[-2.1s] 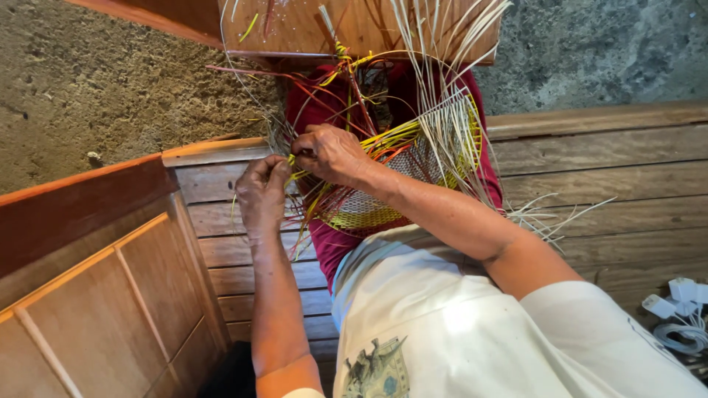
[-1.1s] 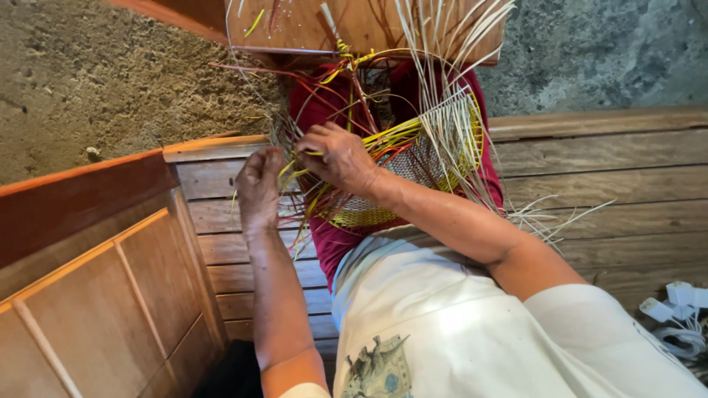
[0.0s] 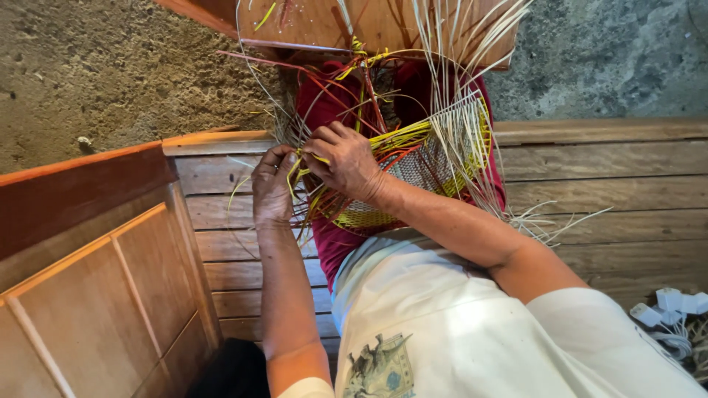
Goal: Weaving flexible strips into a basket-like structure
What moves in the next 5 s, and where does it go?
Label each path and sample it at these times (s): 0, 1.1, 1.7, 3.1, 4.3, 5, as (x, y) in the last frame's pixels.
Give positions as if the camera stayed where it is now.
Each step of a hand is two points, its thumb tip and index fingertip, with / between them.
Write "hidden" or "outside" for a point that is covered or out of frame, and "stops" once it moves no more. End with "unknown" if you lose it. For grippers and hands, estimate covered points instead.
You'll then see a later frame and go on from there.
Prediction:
left hand: (292, 154)/(290, 149) (293, 156)/(291, 149) (289, 152)/(291, 149) (311, 187)/(308, 182) (290, 166)/(290, 158) (284, 168)/(285, 162)
right hand: (302, 152)/(306, 149) (299, 154)/(302, 151) (314, 154)/(314, 149) (316, 164)/(329, 163) (308, 172)/(310, 163) (303, 187)/(303, 180)

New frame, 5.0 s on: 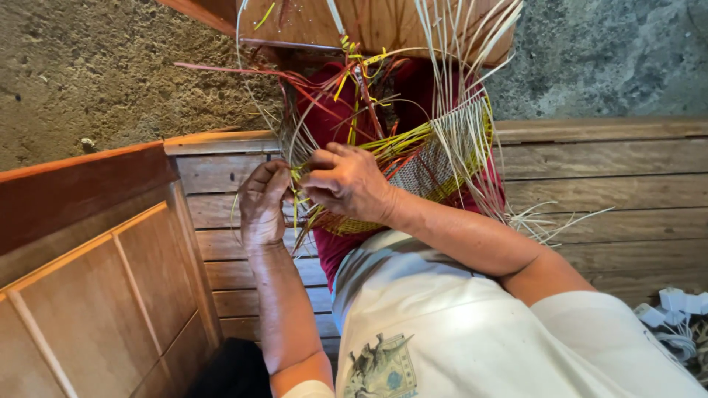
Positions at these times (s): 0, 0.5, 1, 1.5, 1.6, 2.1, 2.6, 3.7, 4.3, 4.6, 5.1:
left hand: (285, 171)/(286, 165) (287, 172)/(285, 165) (297, 171)/(290, 160) (290, 173)/(287, 169) (292, 177)/(284, 168) (292, 183)/(264, 171) (291, 186)/(283, 165) (294, 179)/(281, 172) (298, 181)/(287, 178) (298, 183)/(281, 167) (284, 180)/(278, 173)
right hand: (303, 190)/(303, 183) (301, 185)/(299, 181) (327, 163)/(328, 157) (296, 152)/(294, 154) (289, 164)/(286, 161) (295, 147)/(288, 142) (293, 134)/(298, 130) (306, 166)/(299, 164) (297, 176)/(283, 162) (299, 175)/(286, 169) (304, 173)/(289, 169)

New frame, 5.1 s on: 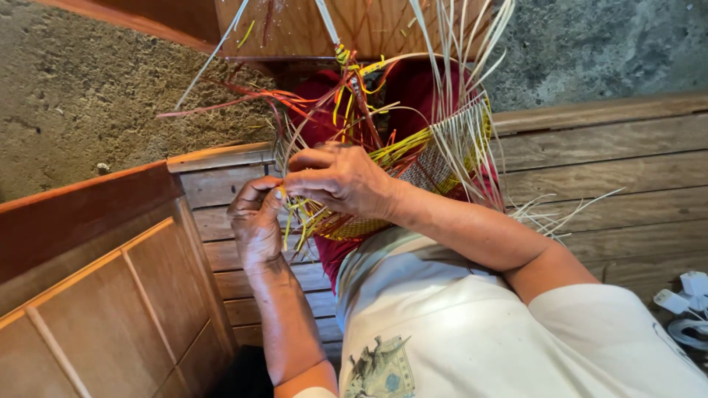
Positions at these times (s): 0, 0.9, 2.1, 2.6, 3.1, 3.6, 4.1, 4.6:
right hand: (293, 186)/(277, 183) (297, 193)/(287, 191) (298, 188)/(281, 187) (295, 193)/(281, 191) (298, 179)/(275, 170) (302, 176)/(277, 163) (301, 184)/(297, 177) (306, 176)/(305, 178)

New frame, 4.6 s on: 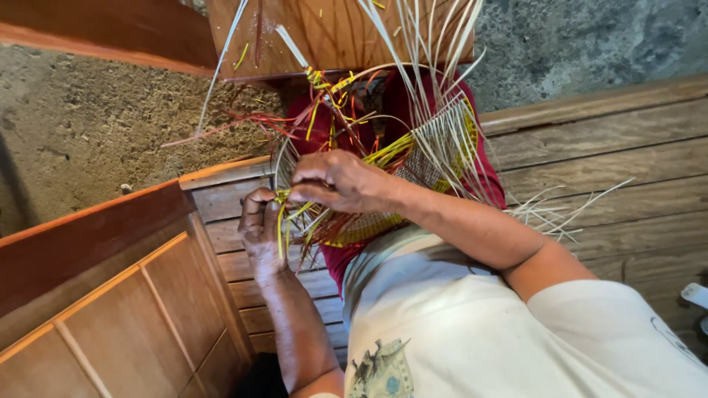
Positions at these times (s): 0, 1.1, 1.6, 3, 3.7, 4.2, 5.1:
partly woven basket with yellow, red and white strips: (392, 181) (394, 187) (392, 183) (383, 186) (393, 187) (382, 193) (383, 178)
left hand: (274, 202)/(272, 197) (270, 194)/(275, 188) (270, 200)/(257, 197) (279, 203)/(271, 193) (258, 194)/(256, 185) (277, 204)/(243, 185) (267, 196)/(236, 185)
right hand: (297, 188)/(297, 189) (300, 192)/(306, 199) (290, 184)/(298, 197) (342, 331)/(341, 326) (310, 183)/(310, 184) (346, 193)/(347, 180) (372, 196)/(363, 188)

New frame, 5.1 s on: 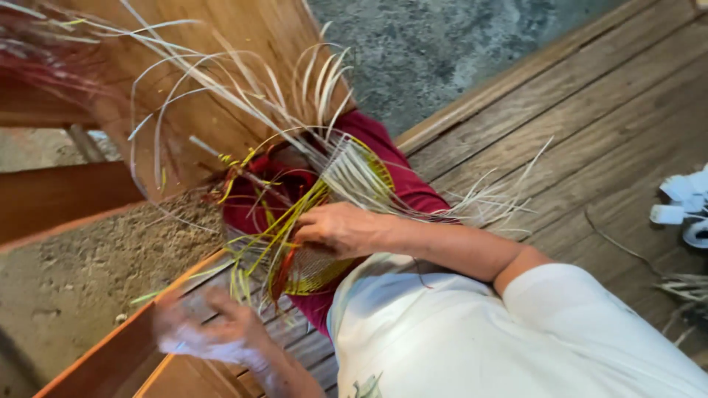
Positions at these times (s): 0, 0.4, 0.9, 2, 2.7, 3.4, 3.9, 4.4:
left hand: (213, 287)/(184, 288) (283, 239)/(265, 232) (278, 218)/(270, 211) (294, 246)/(293, 241) (244, 291)/(245, 288) (209, 336)/(208, 333) unknown
right hand: (315, 246)/(304, 243) (354, 126)/(355, 132) (344, 135)/(339, 139) (343, 135)/(339, 140) (345, 137)/(342, 138) (344, 137)/(344, 144) (347, 142)/(346, 147) (347, 134)/(342, 138)

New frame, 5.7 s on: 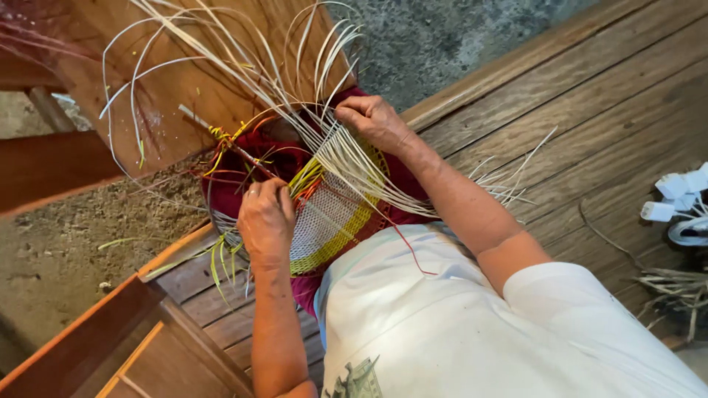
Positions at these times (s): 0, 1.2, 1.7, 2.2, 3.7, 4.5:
partly woven basket with yellow, red and white strips: (319, 210) (321, 216) (320, 219) (314, 238) (306, 250) (309, 247)
left hand: (286, 190)/(283, 189) (188, 278)/(184, 268) (243, 269)/(243, 259) (257, 285)/(254, 270) (271, 303)/(264, 283) (265, 299)/(251, 278)
right hand: (340, 115)/(334, 118) (355, 116)/(349, 121) (365, 113)/(358, 119) (309, 257)/(289, 251) (258, 299)/(252, 291) (247, 295)/(249, 288)

